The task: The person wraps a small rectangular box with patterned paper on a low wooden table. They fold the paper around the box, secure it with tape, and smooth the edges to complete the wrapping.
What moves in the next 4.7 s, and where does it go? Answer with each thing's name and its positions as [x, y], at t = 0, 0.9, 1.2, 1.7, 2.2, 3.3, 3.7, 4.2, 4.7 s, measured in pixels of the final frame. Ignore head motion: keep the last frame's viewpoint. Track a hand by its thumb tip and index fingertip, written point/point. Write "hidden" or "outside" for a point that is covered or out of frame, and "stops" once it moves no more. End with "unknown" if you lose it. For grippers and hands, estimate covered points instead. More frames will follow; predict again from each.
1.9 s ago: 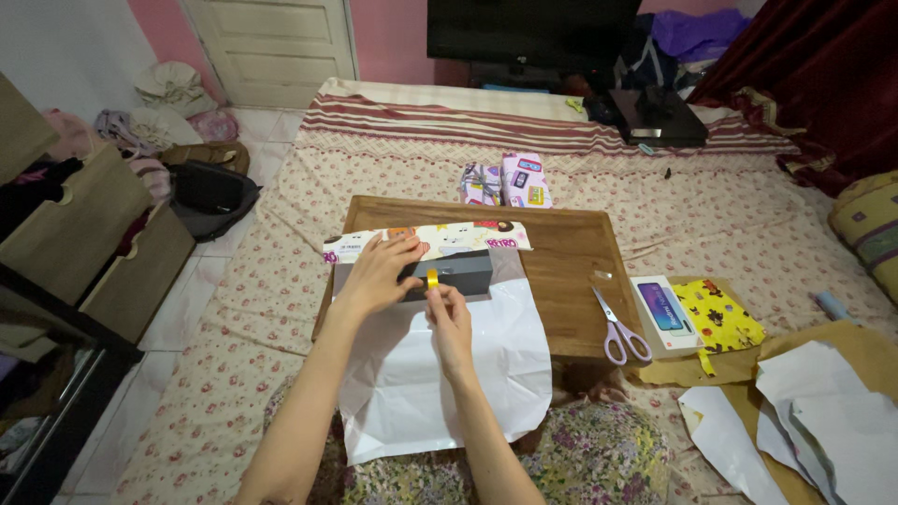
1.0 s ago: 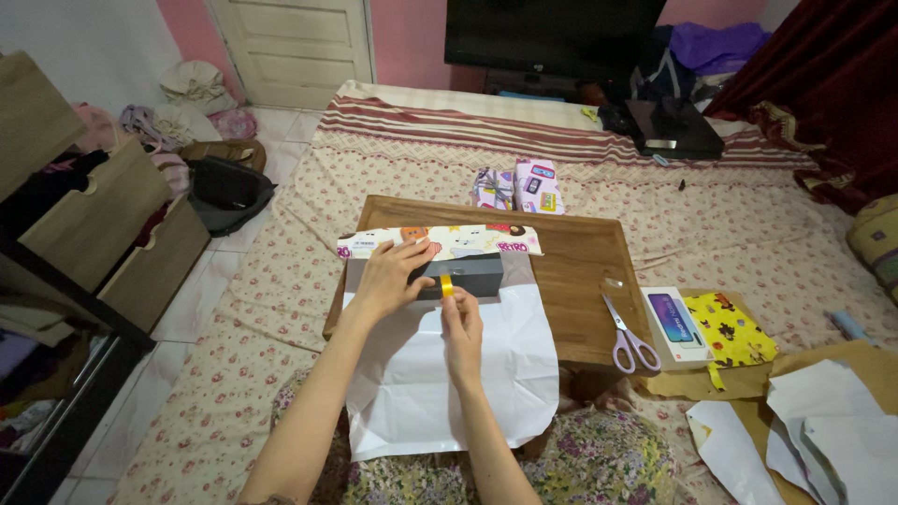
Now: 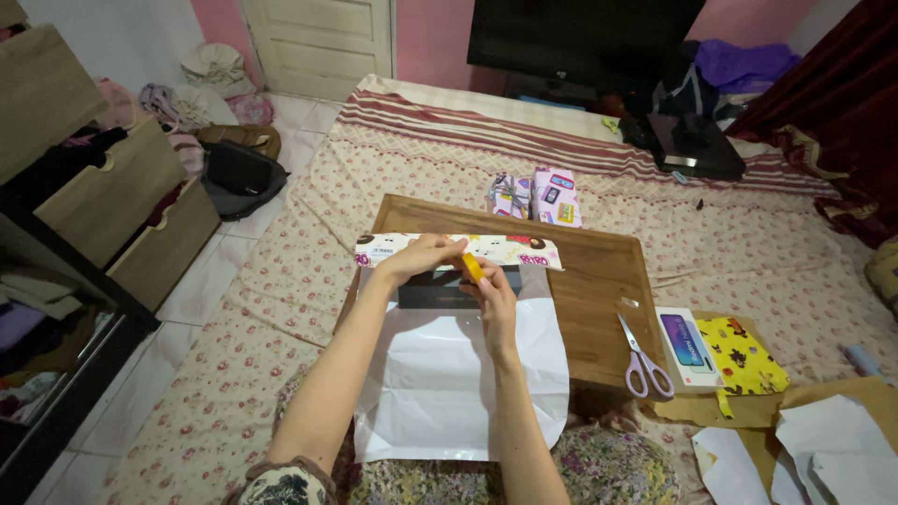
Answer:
yellow tape roll: [471, 267] [461, 297] [461, 296] [463, 296] [461, 298] [459, 293] [458, 295] [455, 299] [458, 308]
left hand: [464, 245]/[463, 265] [461, 259]/[454, 256] [464, 262]/[454, 259] [458, 263]/[458, 258] [441, 282]/[448, 261] [458, 300]/[452, 295] [456, 300]/[453, 296] [454, 296]/[453, 293] [458, 303]/[460, 293]
right hand: [484, 280]/[474, 273] [464, 312]/[453, 312] [466, 311]/[455, 311] [466, 310]/[457, 311] [466, 314]/[457, 311] [473, 259]/[468, 252] [471, 284]/[460, 254] [469, 290]/[451, 267] [467, 294]/[449, 266]

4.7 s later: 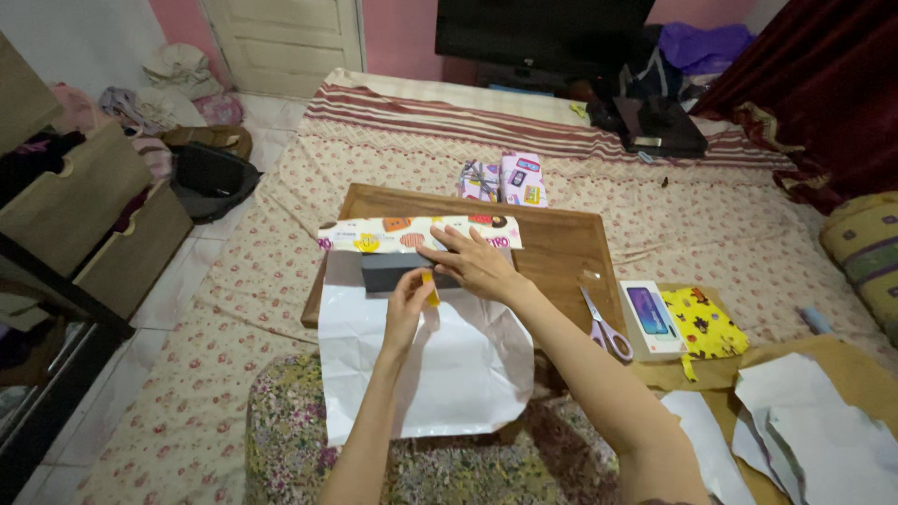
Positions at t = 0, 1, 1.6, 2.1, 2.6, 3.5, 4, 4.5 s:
yellow tape roll: [429, 288] [432, 290] [429, 297] [431, 293] [432, 294] [432, 295] [418, 316] hidden
lilac-handled scissors: [600, 325] [596, 333] [573, 289] [470, 262] [466, 265] [466, 265] [520, 292] [595, 293]
left hand: [429, 283]/[431, 274] [430, 287]/[433, 271] [430, 292]/[432, 277] [431, 291]/[433, 273] [429, 292]/[433, 275] [431, 290]/[433, 277] [427, 327]/[423, 306] [564, 322]/[563, 294]
right hand: [437, 273]/[418, 246] [598, 350]/[617, 350] [587, 319]/[589, 298] [498, 286]/[494, 258] [490, 286]/[493, 259] [489, 281]/[491, 259] [541, 298]/[545, 279] [601, 308]/[611, 305]

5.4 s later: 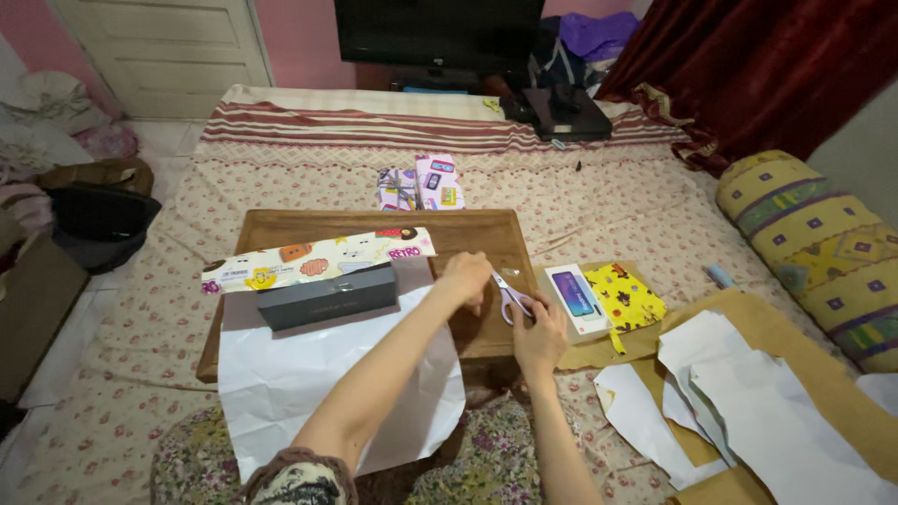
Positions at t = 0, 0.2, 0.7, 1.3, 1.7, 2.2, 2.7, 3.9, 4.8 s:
dark gray rectangular box: [328, 296] [328, 296] [328, 296] [338, 295] [338, 293] [326, 302] [323, 298] [320, 328] [301, 362]
left hand: [473, 311]/[474, 282] [468, 312]/[473, 281] [475, 296]/[501, 248] [333, 309]/[326, 266] [314, 309]/[331, 281] [232, 341]/[235, 323] [326, 353]/[328, 342] [343, 344]/[337, 341] [339, 374]/[336, 368]
right hand: [513, 305]/[525, 301] [515, 306]/[527, 301] [516, 307]/[527, 303] [515, 308]/[526, 305] [511, 313]/[525, 298] [376, 486]/[339, 454] [338, 310]/[308, 224] [348, 301]/[328, 283] [332, 340]/[315, 305]

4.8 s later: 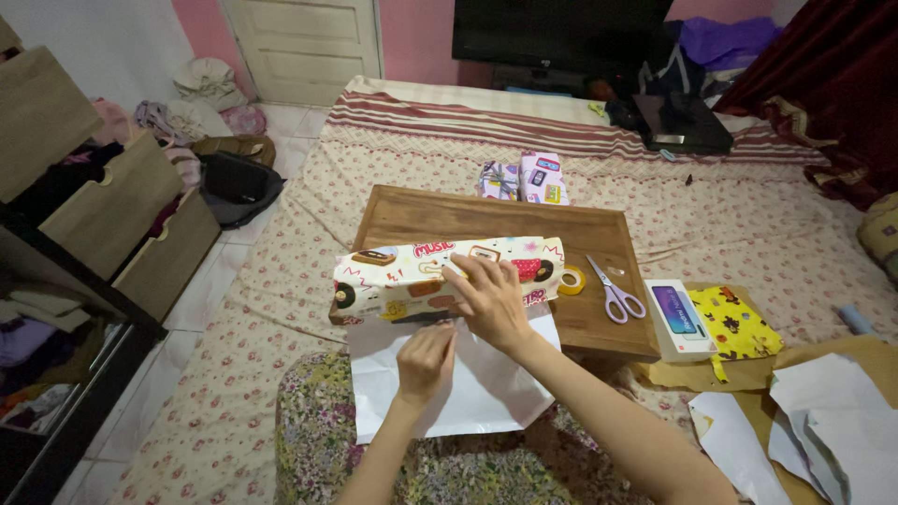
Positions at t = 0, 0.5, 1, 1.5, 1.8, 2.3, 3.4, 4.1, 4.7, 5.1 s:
patterned wrapping paper sheet: [449, 311] [452, 293] [455, 290] [452, 291] [445, 288] [447, 289] [450, 291] [447, 300] [445, 288] [445, 286]
left hand: [452, 336]/[451, 330] [448, 309]/[452, 291] [439, 275]/[442, 252] [431, 275]/[442, 255] [365, 276]/[381, 263] [349, 227]/[364, 221] [441, 324]/[447, 300] [445, 347]/[448, 328] [440, 365]/[451, 337] [453, 340]/[447, 315]
right hand: [453, 304]/[447, 269] [457, 286]/[451, 255] [512, 270]/[509, 253] [461, 273]/[454, 255] [465, 271]/[459, 256] [466, 271]/[462, 254] [468, 281]/[461, 254] [468, 308]/[466, 303] [469, 307]/[467, 303] [470, 309]/[473, 308]

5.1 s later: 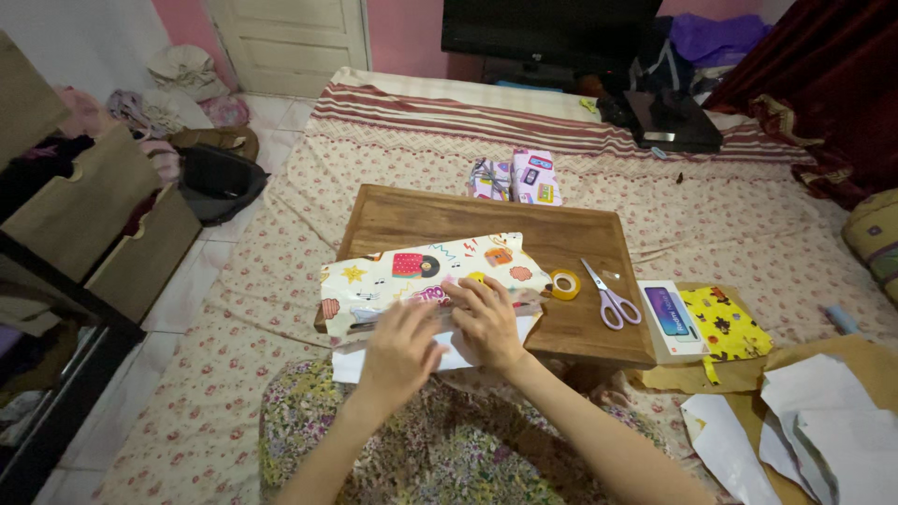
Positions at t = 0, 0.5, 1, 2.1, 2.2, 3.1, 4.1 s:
left hand: [441, 353]/[434, 327] [432, 314]/[436, 280] [425, 313]/[430, 277] [424, 312]/[424, 292] [421, 310]/[424, 288] [415, 307]/[424, 286] [410, 309]/[430, 298]
right hand: [459, 320]/[462, 319] [527, 231]/[538, 227] [546, 252]/[549, 247] [487, 300]/[487, 298] [485, 299]/[487, 296] [478, 303]/[477, 286] [443, 314]/[432, 279]

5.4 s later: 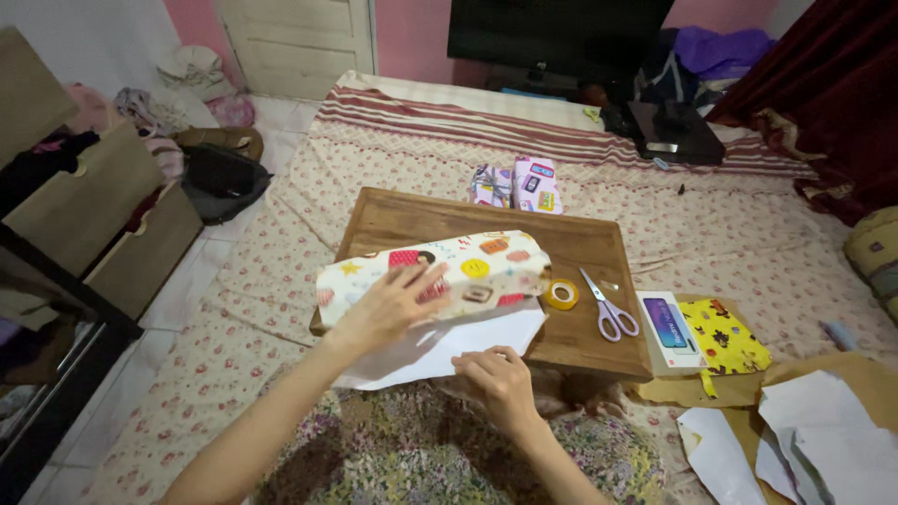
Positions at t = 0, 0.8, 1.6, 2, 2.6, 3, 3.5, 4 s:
patterned wrapping paper sheet: [435, 297] [439, 286] [433, 323] stops
left hand: [415, 305]/[452, 294] [401, 278]/[425, 220] [416, 270]/[419, 256] [421, 282]/[423, 254] [413, 278]/[422, 257] [412, 275]/[424, 256] [415, 267]/[423, 254] [429, 242]/[441, 241]
right hand: [460, 376]/[459, 366] [470, 397]/[465, 388] [482, 299]/[483, 280] [489, 232]/[484, 239] [445, 239]/[455, 239] [433, 236]/[444, 238] [448, 259]/[452, 246] [452, 261]/[460, 250]

